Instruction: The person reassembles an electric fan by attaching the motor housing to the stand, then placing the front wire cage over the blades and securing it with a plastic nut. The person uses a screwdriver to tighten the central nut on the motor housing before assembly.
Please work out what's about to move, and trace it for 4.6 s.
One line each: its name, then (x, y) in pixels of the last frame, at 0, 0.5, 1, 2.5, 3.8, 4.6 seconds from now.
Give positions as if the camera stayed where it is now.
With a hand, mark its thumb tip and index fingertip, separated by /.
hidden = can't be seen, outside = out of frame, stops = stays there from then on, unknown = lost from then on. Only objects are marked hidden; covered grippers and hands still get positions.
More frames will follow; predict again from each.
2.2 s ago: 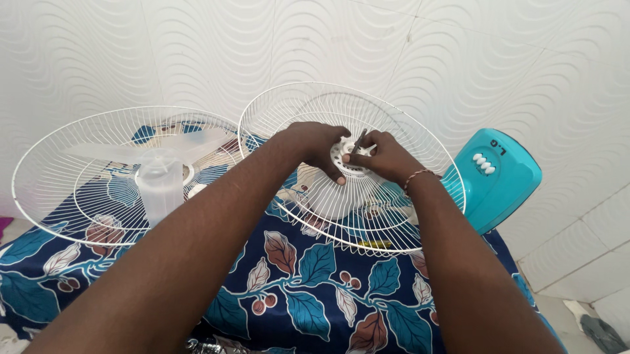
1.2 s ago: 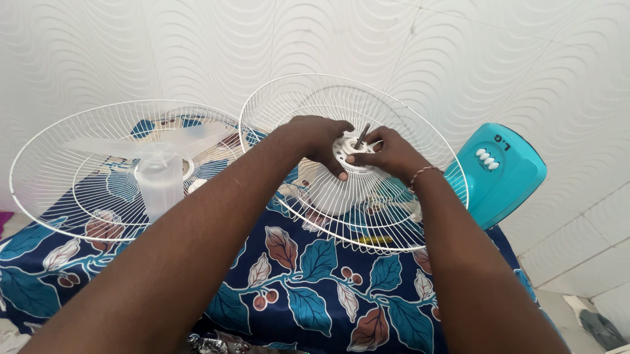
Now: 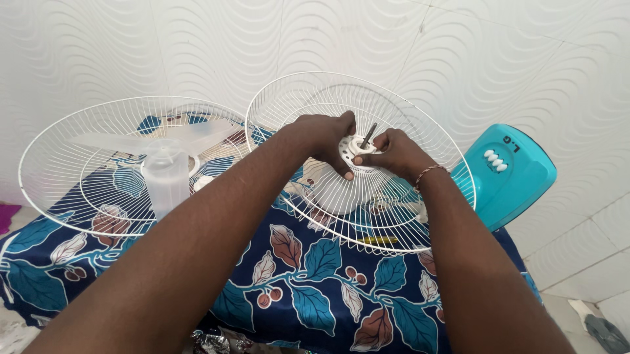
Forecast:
left hand: (348, 184)/(346, 136) (347, 183)/(343, 144) (346, 184)/(345, 141) (352, 163)/(343, 143) (345, 139)/(347, 135) (344, 145)/(346, 136)

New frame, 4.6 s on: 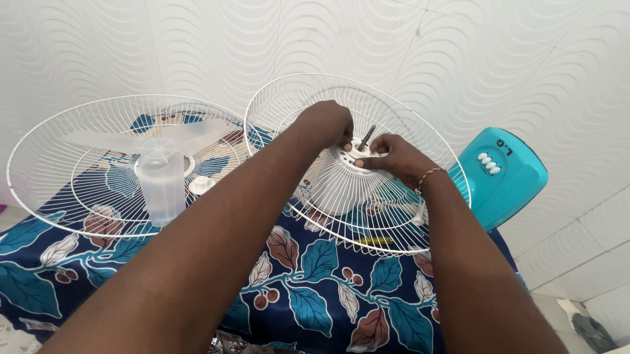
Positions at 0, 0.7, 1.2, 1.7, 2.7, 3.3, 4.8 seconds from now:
left hand: (344, 147)/(346, 138) (347, 153)/(341, 142) (350, 157)/(344, 142) (345, 139)/(350, 135) (350, 166)/(343, 138) (343, 156)/(345, 138) (341, 147)/(346, 134)

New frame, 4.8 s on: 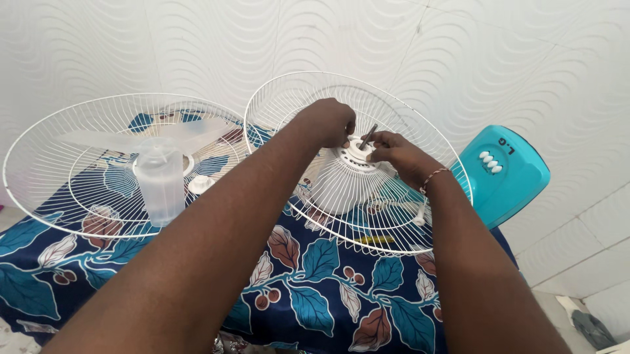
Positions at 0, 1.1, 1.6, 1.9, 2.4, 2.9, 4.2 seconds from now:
left hand: (342, 146)/(347, 133) (352, 162)/(342, 137) (344, 146)/(346, 136) (345, 140)/(347, 132) (363, 164)/(346, 133) (361, 165)/(346, 136) (352, 156)/(352, 135)
right hand: (370, 160)/(364, 143) (362, 166)/(373, 154) (360, 167)/(364, 142) (364, 171)/(368, 144) (363, 172)/(368, 145) (361, 172)/(375, 143) (360, 169)/(364, 137)

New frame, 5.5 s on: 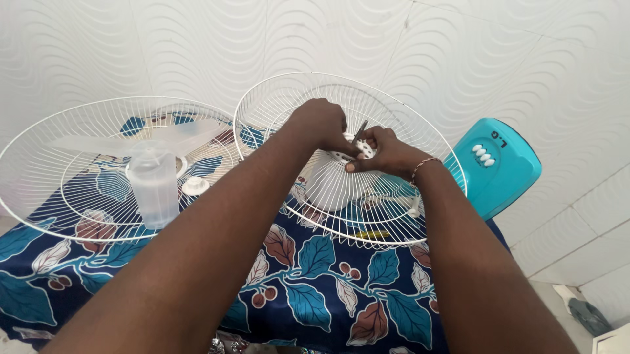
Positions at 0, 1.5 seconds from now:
left hand: (353, 160)/(336, 132) (334, 141)/(336, 136)

